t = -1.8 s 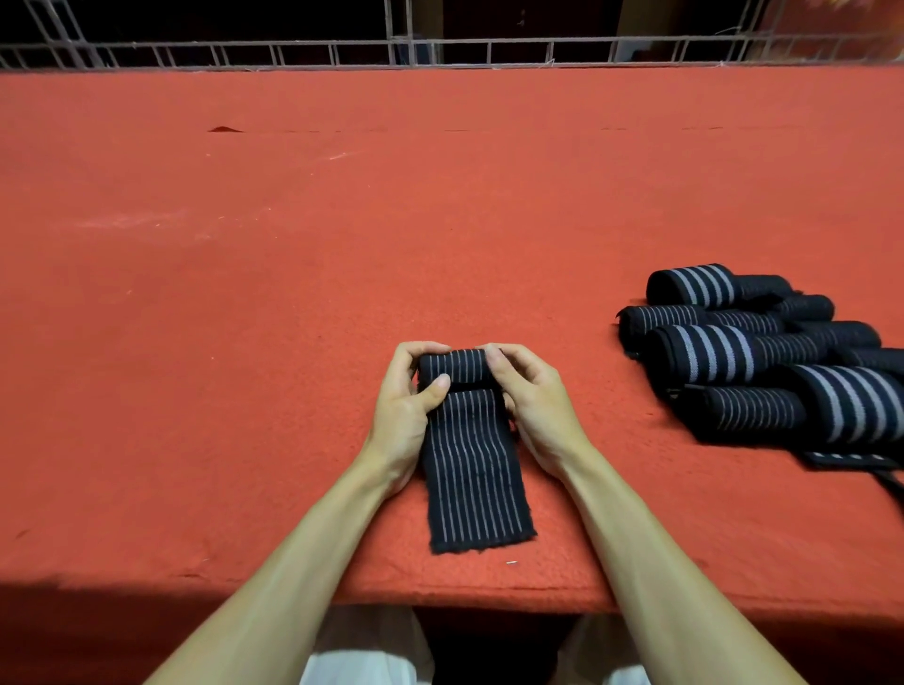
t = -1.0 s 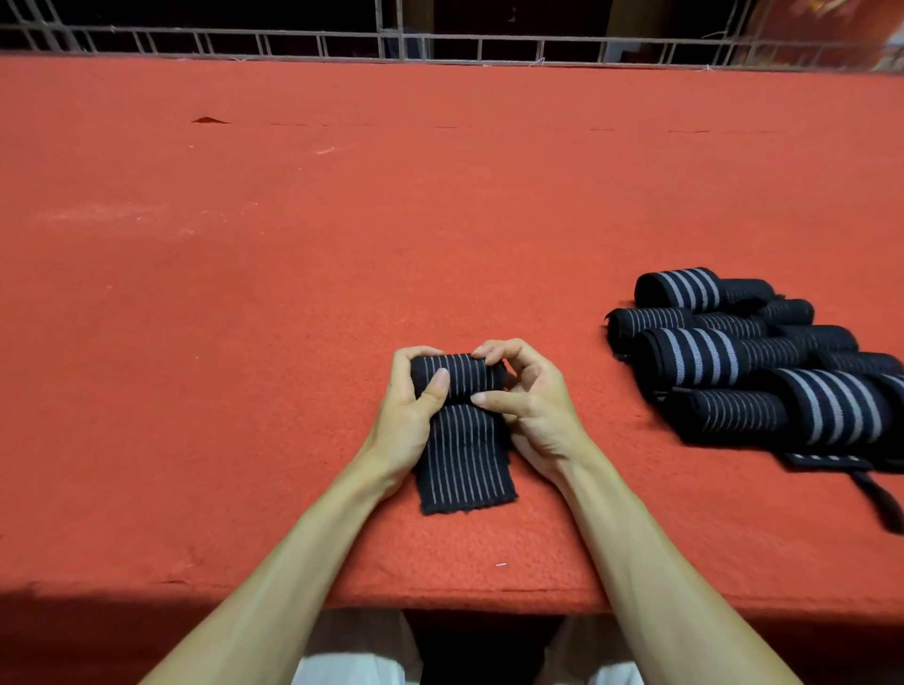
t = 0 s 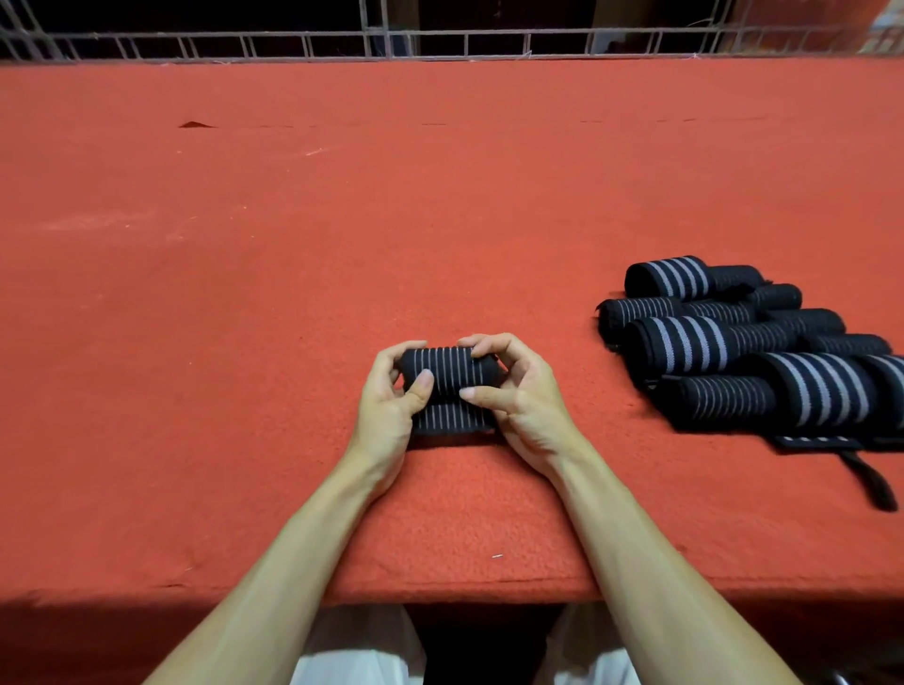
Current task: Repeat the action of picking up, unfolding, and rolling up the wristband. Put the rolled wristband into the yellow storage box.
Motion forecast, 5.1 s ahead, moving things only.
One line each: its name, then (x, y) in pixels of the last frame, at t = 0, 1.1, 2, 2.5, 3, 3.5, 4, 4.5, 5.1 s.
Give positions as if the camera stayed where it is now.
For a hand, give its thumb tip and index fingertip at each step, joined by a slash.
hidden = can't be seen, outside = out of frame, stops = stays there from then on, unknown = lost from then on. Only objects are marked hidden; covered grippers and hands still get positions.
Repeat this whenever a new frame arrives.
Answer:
black thin-striped wristband: (449, 376) (597, 392) (576, 342) (679, 319) outside outside outside outside outside
black thin-striped wristband: (715, 400) (715, 400) (719, 403) (868, 412) outside outside outside outside outside
left hand: (437, 375)/(428, 348) (586, 403)/(569, 365) (563, 359)/(546, 332) (662, 350)/(631, 320) outside outside outside outside outside
right hand: (461, 396)/(471, 359) (646, 370)/(644, 360) (720, 429)/(711, 373) (846, 430)/(860, 360) outside outside outside outside outside

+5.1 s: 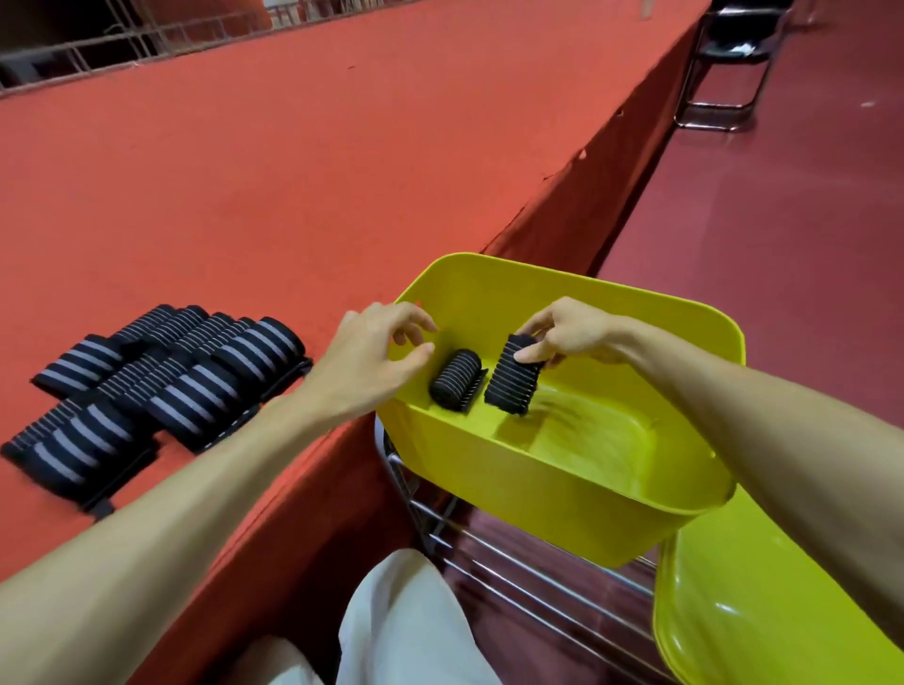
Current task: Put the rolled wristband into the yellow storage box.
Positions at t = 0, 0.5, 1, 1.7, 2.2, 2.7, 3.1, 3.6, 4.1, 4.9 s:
black thin-striped wristband: (514, 374) (485, 389) stops
black wristband with wide grey stripes: (81, 449) (81, 449) (81, 449) (81, 449) (92, 443) outside outside outside outside (414, 280)
black thin-striped wristband: (42, 431) (42, 431) (42, 431) (42, 431) (42, 431) (42, 431) (42, 431) outside (53, 392) (527, 381)
left hand: (437, 342)/(437, 331) (427, 346)/(432, 352) (374, 346)/(389, 326) (22, 491)/(17, 467) (111, 456)/(69, 423) outside outside unknown
right hand: (515, 356)/(513, 345) (486, 370)/(497, 365) (470, 324)/(492, 327) (79, 414)/(92, 417) (101, 393)/(104, 402) (44, 407)/(38, 407) (44, 431)/outside (29, 481)/outside (88, 401)/(72, 353) (531, 367)/(514, 355)

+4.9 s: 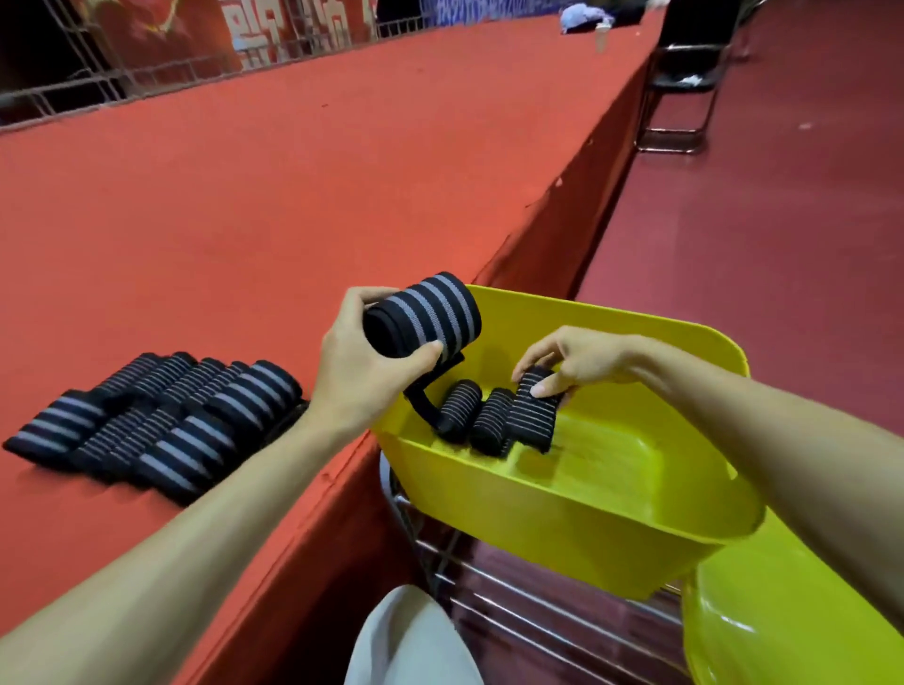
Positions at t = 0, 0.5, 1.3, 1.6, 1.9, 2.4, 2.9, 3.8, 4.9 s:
black wristband with wide grey stripes: (424, 319) (435, 330) (476, 336) (538, 380) (593, 426) (573, 435) stops
black thin-striped wristband: (534, 410) (526, 426) stops
black wristband with wide grey stripes: (188, 455) (188, 455) (188, 455) (188, 455) (188, 455) (188, 455) (188, 455) (206, 447) outside
left hand: (442, 345)/(399, 296) (452, 355)/(413, 308) (489, 354)/(440, 311) (542, 397)/(505, 357) (489, 397)/(483, 395) (491, 377)/(468, 402) (388, 364)/(388, 386) (214, 454)/(171, 426) (1, 584)/outside
right hand: (535, 395)/(517, 384) (530, 418)/(519, 407) (498, 329)/(468, 309) (546, 363)/(526, 354) (582, 418)/(585, 405) (568, 417)/(574, 408) (477, 360)/(482, 360) (202, 374)/(194, 382) (164, 431)/(140, 419)

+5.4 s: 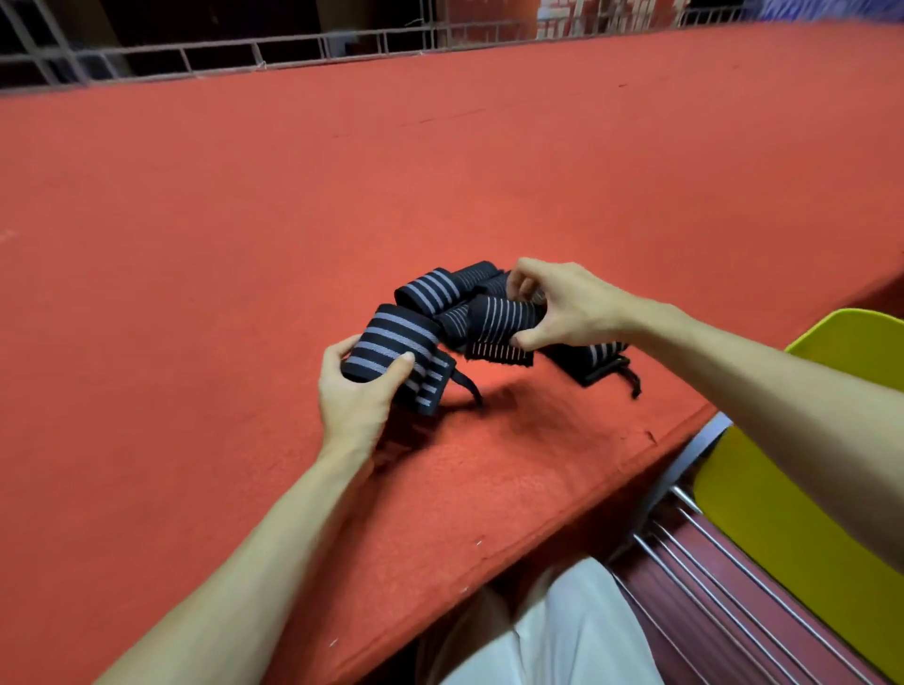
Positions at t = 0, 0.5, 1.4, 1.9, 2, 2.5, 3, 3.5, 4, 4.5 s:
black wristband with wide grey stripes: (393, 350) (678, 296) outside outside outside outside (837, 456) (767, 466) hidden hidden
black thin-striped wristband: (503, 325) (889, 332) outside outside outside stops
left hand: (413, 360)/(374, 345) (713, 316)/(632, 273) outside/(901, 344) outside outside outside/(868, 305) (841, 377)/(842, 378) (813, 377)/(822, 379) (753, 340)/(775, 340) (485, 338)/(494, 333)
right hand: (515, 343)/(513, 301) (867, 348)/(842, 302) outside outside outside outside/(884, 311) (858, 436)/(827, 416) (756, 463)/(760, 457) (810, 351)/(815, 367) (542, 301)/(542, 308)

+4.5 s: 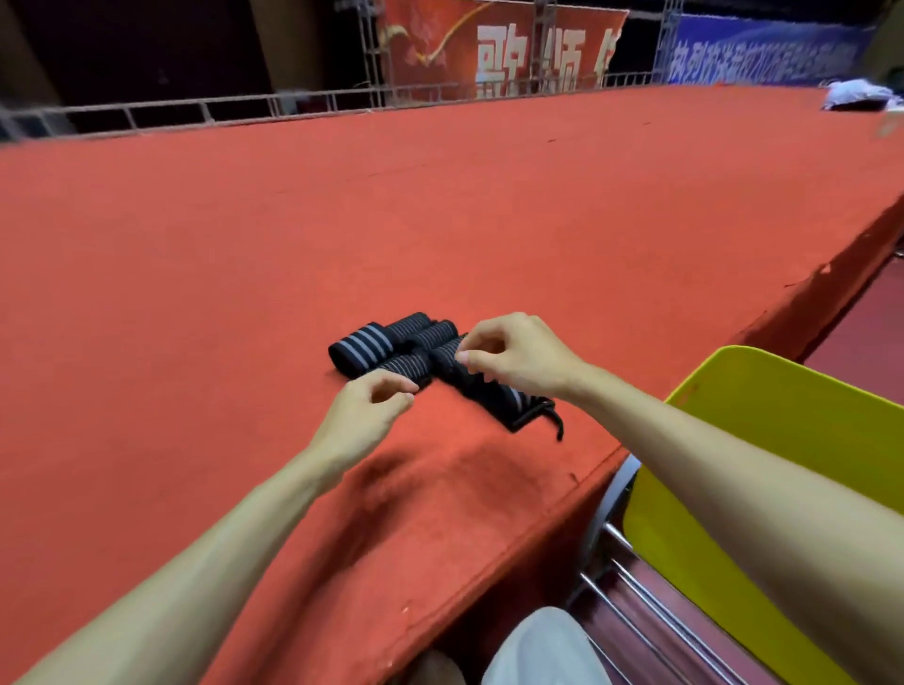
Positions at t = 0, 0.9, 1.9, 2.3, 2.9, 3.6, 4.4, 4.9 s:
black thin-striped wristband: (405, 369) (413, 380) (288, 406) (339, 379) (467, 311) (768, 387) (770, 397) (823, 428)
black wristband with wide grey stripes: (362, 349) (362, 349) hidden hidden (585, 306) (825, 519) (793, 559) (811, 568)
left hand: (409, 395)/(418, 390) (414, 401)/(401, 365) (295, 410)/(278, 400) unknown

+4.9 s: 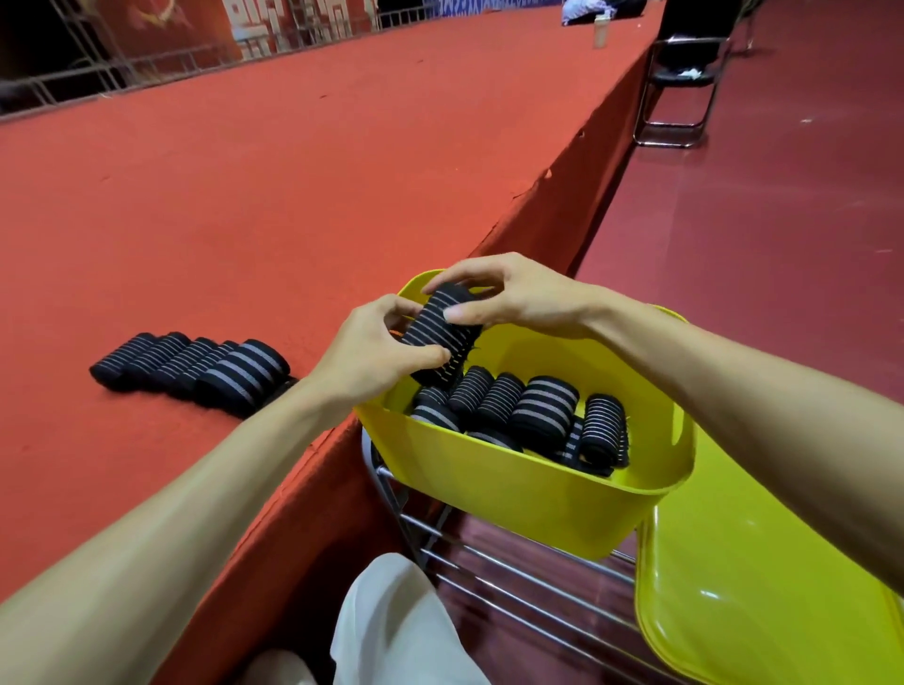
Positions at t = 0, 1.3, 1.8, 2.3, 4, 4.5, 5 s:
black thin-striped wristband: (442, 329) (548, 451) hidden hidden hidden hidden hidden
black wristband with wide grey stripes: (244, 376) (244, 376) (244, 376) (244, 376) hidden (67, 362) (416, 291)
black thin-striped wristband: (208, 367) (208, 367) (208, 367) (208, 367) (225, 378) (238, 303) (518, 348)
left hand: (447, 352)/(432, 316) (452, 361)/(454, 361) (301, 351)/(312, 353) (191, 404)/(190, 384) unknown
right hand: (448, 310)/(431, 295) (540, 457)/(549, 441) (369, 313)/(375, 321) (220, 329)/(218, 335) (228, 376)/(203, 353) (222, 323)/(225, 275) (515, 335)/(514, 320)

